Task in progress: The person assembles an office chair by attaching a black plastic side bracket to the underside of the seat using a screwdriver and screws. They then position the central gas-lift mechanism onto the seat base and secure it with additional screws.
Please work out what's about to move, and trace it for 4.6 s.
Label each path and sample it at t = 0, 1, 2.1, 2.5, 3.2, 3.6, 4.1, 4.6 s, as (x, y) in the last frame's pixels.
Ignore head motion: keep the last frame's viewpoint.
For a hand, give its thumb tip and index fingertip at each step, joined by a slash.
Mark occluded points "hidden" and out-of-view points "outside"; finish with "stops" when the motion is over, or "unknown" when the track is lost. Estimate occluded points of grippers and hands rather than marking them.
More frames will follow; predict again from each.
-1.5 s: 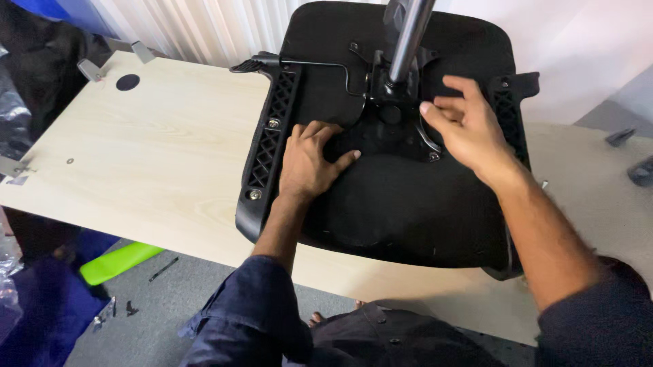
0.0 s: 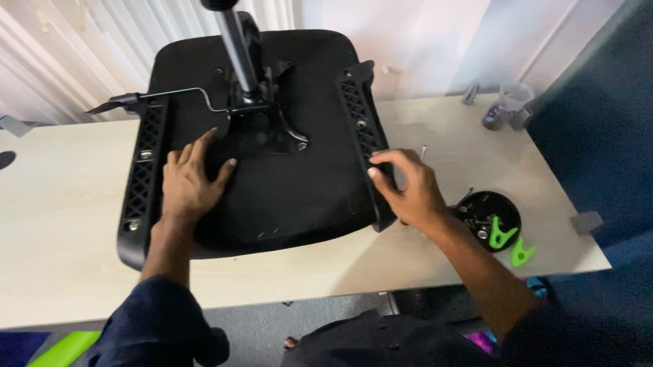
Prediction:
silver screw: hidden hidden hidden hidden hidden hidden (360, 143) (214, 154)
silver screw: hidden hidden hidden hidden hidden (477, 180) (370, 135) (311, 143)
left hand: (232, 164)/(211, 131) (462, 185)/(450, 172) (466, 181)/(455, 171) (455, 177)/(444, 169) (460, 183)/(448, 175) (476, 177)/(460, 165) (360, 137)/(359, 138) (222, 145)/(216, 143)
right hand: (374, 173)/(379, 160) (468, 227)/(459, 215) (467, 222)/(467, 212) (465, 224)/(465, 215) (492, 207)/(491, 203) (490, 180)/(482, 174) (373, 140)/(366, 128) (313, 141)/(309, 132)

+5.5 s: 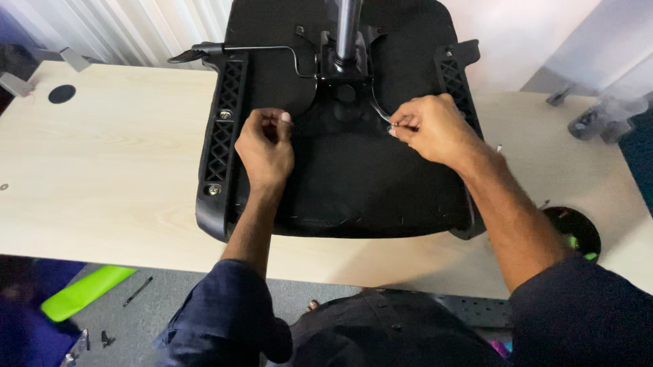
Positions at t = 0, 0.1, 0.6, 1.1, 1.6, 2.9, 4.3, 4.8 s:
silver screw: (280, 123) hidden hidden hidden (286, 125) (298, 128) stops
silver screw: (394, 125) (394, 127) (395, 126) (398, 123) (408, 106) (389, 96) (377, 33) (380, 32)
silver screw: hidden (405, 139) (407, 133) (410, 127) (413, 121) hidden (415, 110) (415, 110)
left hand: (287, 114)/(281, 117) (292, 116)/(285, 120) (292, 116)/(287, 117) (302, 118)/(294, 119) (293, 119)/(291, 114) (297, 122)/(289, 121) (327, 137)/(302, 112) (326, 138)/(301, 114)
right hand: (391, 131)/(392, 121) (393, 131)/(394, 122) (399, 128)/(394, 121) (401, 126)/(396, 123) (407, 114)/(406, 110) (386, 99)/(385, 92) (378, 36)/(388, 28) (380, 34)/(385, 29)

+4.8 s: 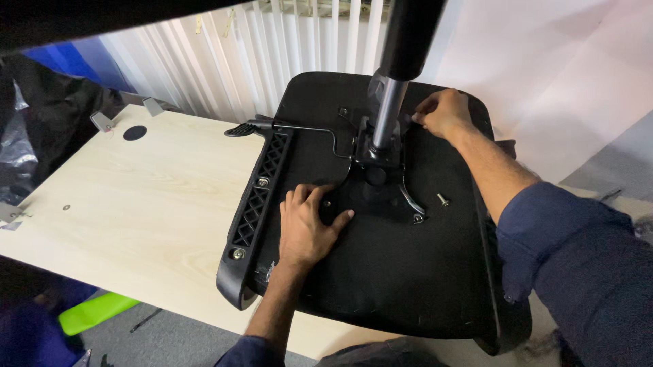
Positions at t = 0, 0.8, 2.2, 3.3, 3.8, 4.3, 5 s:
silver screw: (443, 200) (443, 200) (441, 197) (383, 196) (353, 129) (344, 113) (340, 111)
left hand: (351, 215)/(329, 189) (350, 216)/(328, 190) (351, 213)/(331, 188) (386, 212)/(383, 180) (348, 121)/(342, 119) (340, 107)/(334, 104) (337, 99)/(335, 106)
right hand: (414, 118)/(419, 113) (410, 115)/(424, 115) (438, 199)/(445, 192) (383, 201)/(390, 174) (423, 177)/(425, 171) (432, 189)/(430, 188) (435, 189)/(432, 188)

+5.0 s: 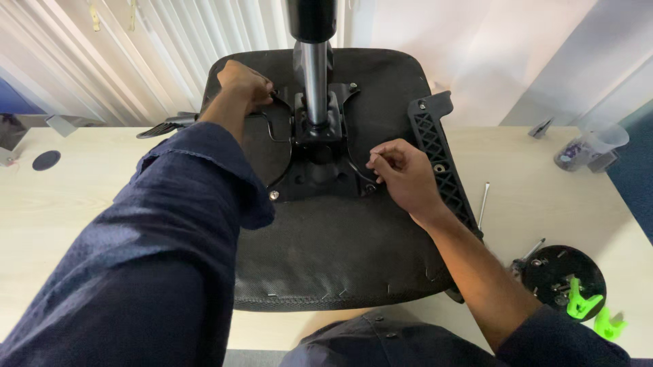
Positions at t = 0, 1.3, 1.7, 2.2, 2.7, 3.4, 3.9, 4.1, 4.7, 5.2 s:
left hand: (267, 79)/(267, 87) (280, 83)/(271, 86) (279, 83)/(265, 86) (277, 85)/(269, 76) (277, 69)/(261, 66) (320, 203)/(302, 182) (339, 197)/(326, 176) (447, 208)/(440, 194) (496, 183)/(489, 181) (422, 181)/(415, 181)
right hand: (374, 157)/(373, 156) (372, 160)/(373, 159) (371, 160)/(372, 159) (369, 161)/(370, 161) (368, 163)/(369, 161) (368, 158)/(367, 154) (495, 187)/(501, 177) (516, 245)/(529, 240) (549, 275)/(547, 266) (536, 265)/(536, 263)

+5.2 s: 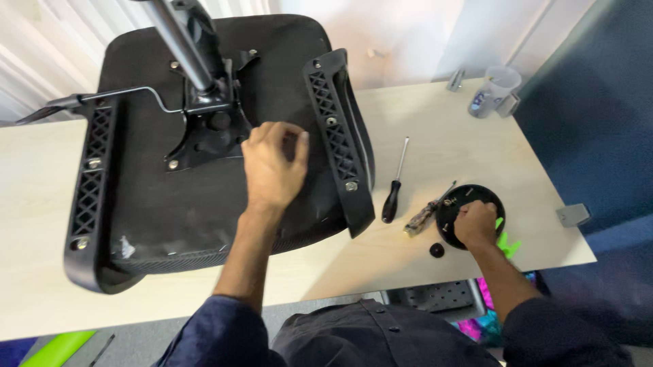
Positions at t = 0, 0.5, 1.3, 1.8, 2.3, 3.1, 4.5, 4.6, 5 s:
silver screw: hidden hidden (337, 108) (274, 144) (278, 144) (282, 136) (285, 136) (285, 135) (279, 130)
left hand: (304, 136)/(299, 138) (263, 151)/(260, 141) (261, 159)/(250, 146) (207, 147)/(184, 136) (223, 157)/(186, 129) (225, 157)/(189, 131) (230, 162)/(185, 133) (230, 163)/(184, 134) (223, 160)/(178, 132)
right hand: (460, 213)/(461, 211) (445, 220)/(452, 218) (343, 115)/(340, 99) (277, 143)/(262, 132) (286, 149)/(281, 142) (288, 136)/(281, 130) (285, 139)/(273, 136) (284, 139)/(272, 134) (271, 136)/(267, 126)

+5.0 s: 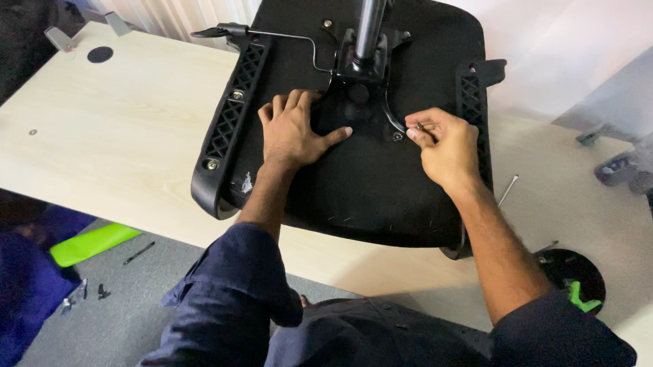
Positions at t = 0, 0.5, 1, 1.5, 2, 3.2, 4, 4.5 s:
silver screw: (418, 127) (397, 136) stops
left hand: (350, 137)/(316, 96) (350, 136)/(316, 96) (350, 136)/(318, 96) (350, 137)/(316, 98) (350, 135)/(317, 96) (339, 97)/(308, 74) (335, 93)/(303, 54) (337, 94)/(303, 69)
right hand: (407, 130)/(408, 119) (395, 142)/(404, 128) (401, 136)/(399, 127) (401, 133)/(399, 125) (400, 134)/(399, 125) (399, 137)/(406, 130) (404, 139)/(403, 134) (411, 145)/(402, 138)

